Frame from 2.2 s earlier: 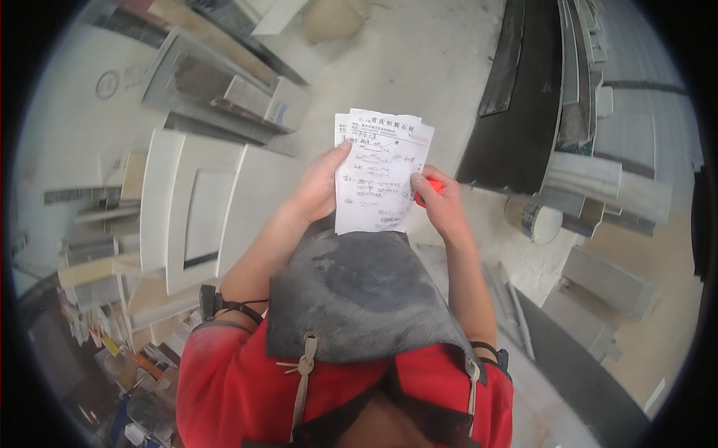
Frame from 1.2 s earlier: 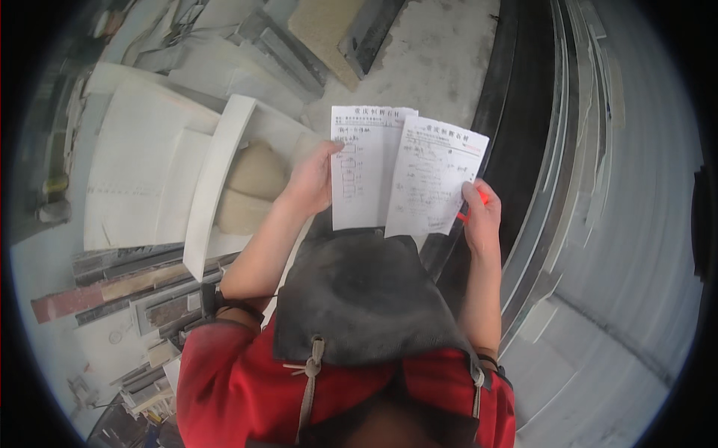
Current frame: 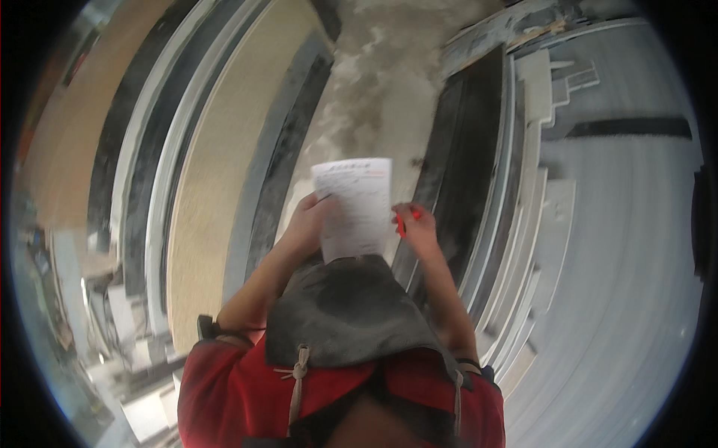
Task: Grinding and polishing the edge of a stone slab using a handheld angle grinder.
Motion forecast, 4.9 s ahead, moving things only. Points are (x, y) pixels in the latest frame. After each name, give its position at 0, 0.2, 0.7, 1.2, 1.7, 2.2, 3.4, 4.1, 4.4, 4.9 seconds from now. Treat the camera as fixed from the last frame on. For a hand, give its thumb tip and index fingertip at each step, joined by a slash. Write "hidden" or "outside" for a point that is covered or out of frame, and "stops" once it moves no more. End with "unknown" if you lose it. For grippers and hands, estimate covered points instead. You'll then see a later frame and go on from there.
white paper order sheets: (356, 208) (382, 105) (329, 68) outside outside outside outside outside outside outside
orange tape measure: (411, 216) (440, 220) (459, 118) (486, 33) outside outside outside outside outside outside
left hand: (333, 199)/(343, 195) (360, 91)/(368, 94) (324, 53)/(322, 59) outside outside outside outside outside outside outside
right hand: (400, 206)/(396, 215) (431, 207)/(431, 212) (452, 103)/(454, 104) (474, 25)/(473, 30) outside outside outside outside outside outside

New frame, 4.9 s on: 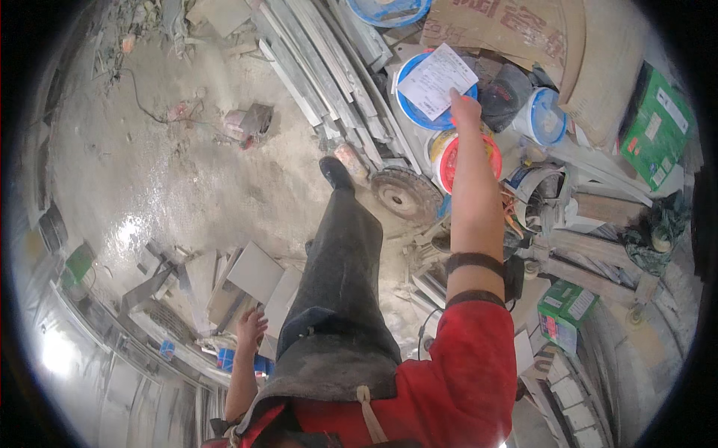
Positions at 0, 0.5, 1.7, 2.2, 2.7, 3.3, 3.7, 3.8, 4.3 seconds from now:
orange tape measure: (446, 177) (441, 96) hidden hidden hidden hidden hidden hidden hidden
left hand: (255, 312)/(254, 307) (241, 309)/(241, 302) (158, 277)/(161, 274) (142, 267)/(145, 266) (113, 309)/(115, 308) (131, 315)/(133, 315) (112, 326)/(114, 325) (112, 312)/(114, 310) (99, 315)/(100, 313)
right hand: (447, 93)/(452, 102) (420, 101)/(445, 86) (123, 165)/(128, 154) (71, 221)/(72, 215) (90, 237)/(90, 232) (80, 297)/(80, 294) (78, 304)/(78, 301) (77, 311)/(77, 310) (73, 303)/(74, 300)

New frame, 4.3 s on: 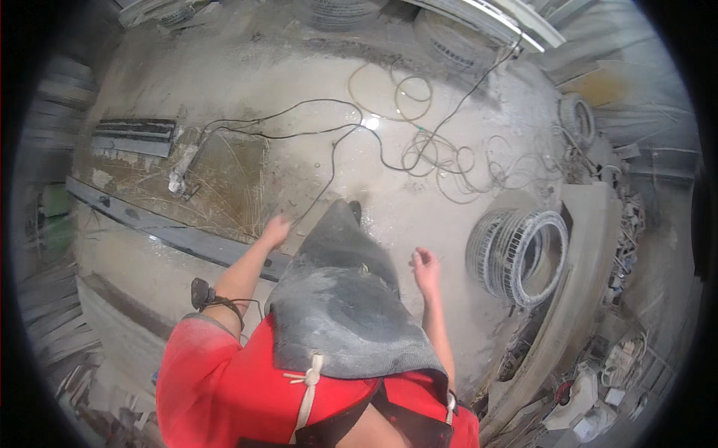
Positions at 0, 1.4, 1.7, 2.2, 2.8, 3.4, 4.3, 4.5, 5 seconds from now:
thin yellowish water hose: (395, 106) (374, 105) (347, 34) outside outside outside outside outside outside
handheld angle grinder: hidden hidden outside (481, 4) outside outside outside outside outside
left hand: (285, 223)/(286, 224) (315, 119)/(314, 111) (320, 30)/(324, 41) outside outside outside outside outside outside
right hand: (413, 255)/(414, 251) (358, 102)/(361, 104) (360, 49)/(362, 47) (495, 20)/(499, 12) outside outside outside outside outside

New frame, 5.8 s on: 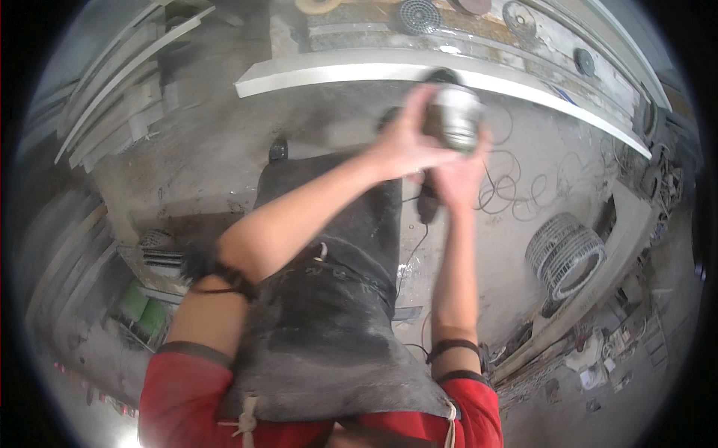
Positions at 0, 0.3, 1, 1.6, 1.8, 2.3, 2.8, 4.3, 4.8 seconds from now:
thin yellowish water hose: (303, 204) (310, 195) (413, 192) (504, 183) (517, 190) (520, 182) (567, 181) (638, 188) (640, 190)
handheld angle grinder: (451, 129) (310, 116) (476, 111) (549, 127) (560, 134) (565, 127) (578, 130) (650, 170) (640, 158)
left hand: (454, 157)/(431, 89) (329, 147)/(297, 101) (499, 103)/(435, 84) (569, 127)/(513, 99) (582, 133)/(529, 101) (578, 128)/(526, 105) (597, 139)/(556, 111) (657, 171)/(637, 149) (643, 167)/(630, 160)
right hand: (423, 144)/(474, 118) (314, 154)/(338, 94) (475, 113)/(491, 77) (552, 127)/(559, 106) (567, 127)/(569, 108) (564, 123)/(566, 104) (581, 148)/(582, 119) (656, 170)/(652, 159) (648, 169)/(643, 151)

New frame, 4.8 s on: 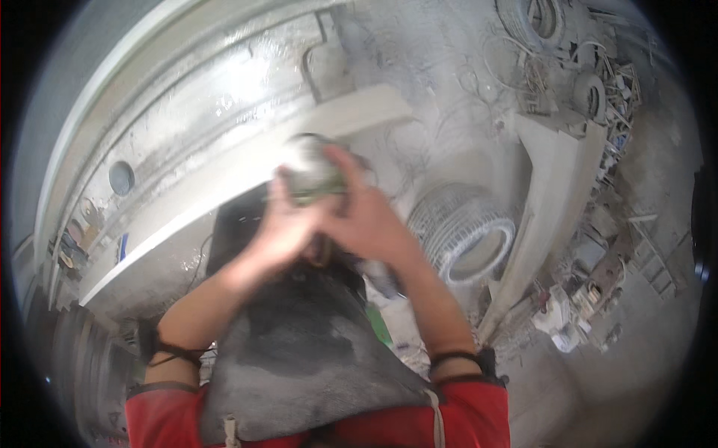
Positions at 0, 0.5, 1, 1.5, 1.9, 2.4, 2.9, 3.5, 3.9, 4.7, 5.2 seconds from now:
thin yellowish water hose: (319, 261) (364, 240) (239, 296) (249, 266) (256, 247) (243, 272) (228, 306) (310, 263) (325, 251) (347, 233) (310, 254)
handheld angle grinder: (314, 179) (363, 160) (196, 239) (393, 165) (179, 250) (421, 158) (191, 241) (303, 192) (423, 161) (367, 168) (380, 163)
left hand: (331, 195)/(313, 185) (384, 182)/(351, 149) (212, 257)/(210, 230) (400, 207)/(365, 134) (205, 267)/(183, 239) (434, 192)/(392, 122) (203, 258)/(195, 231) (321, 216)/(299, 176) (436, 192)/(393, 135) (377, 199)/(346, 145) (391, 191)/(342, 125)
right hand: (315, 214)/(332, 149) (369, 192)/(385, 129) (212, 274)/(198, 213) (370, 175)/(382, 147) (199, 276)/(187, 234) (404, 172)/(434, 140) (200, 271)/(199, 211) (310, 230)/(322, 162) (402, 177)/(439, 132) (365, 186)/(376, 150) (366, 181)/(387, 152)

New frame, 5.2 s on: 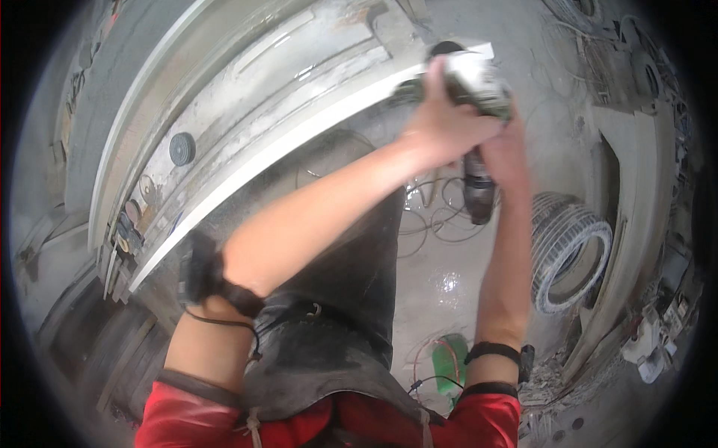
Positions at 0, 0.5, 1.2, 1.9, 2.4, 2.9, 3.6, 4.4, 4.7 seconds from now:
thin yellowish water hose: (395, 219) (341, 247) hidden hidden (235, 298) (253, 290) (329, 257) (201, 318) (251, 292)
handheld angle grinder: (473, 99) (357, 157) (446, 118) (284, 210) (210, 242) (262, 224) (382, 175) (170, 280) (262, 236)
left hand: (493, 126)/(423, 68) (371, 183)/(354, 143) (460, 153)/(393, 88) (306, 238)/(261, 179) (222, 265)/(217, 236) (265, 256)/(242, 193) (384, 210)/(358, 136) (179, 294)/(181, 274) (254, 272)/(242, 206)
right hand: (462, 116)/(479, 90) (345, 189)/(378, 132) (448, 128)/(464, 109) (282, 225)/(300, 194) (216, 259)/(212, 227) (257, 241)/(275, 207) (372, 183)/(392, 159) (178, 297)/(166, 266) (267, 246)/(282, 222)

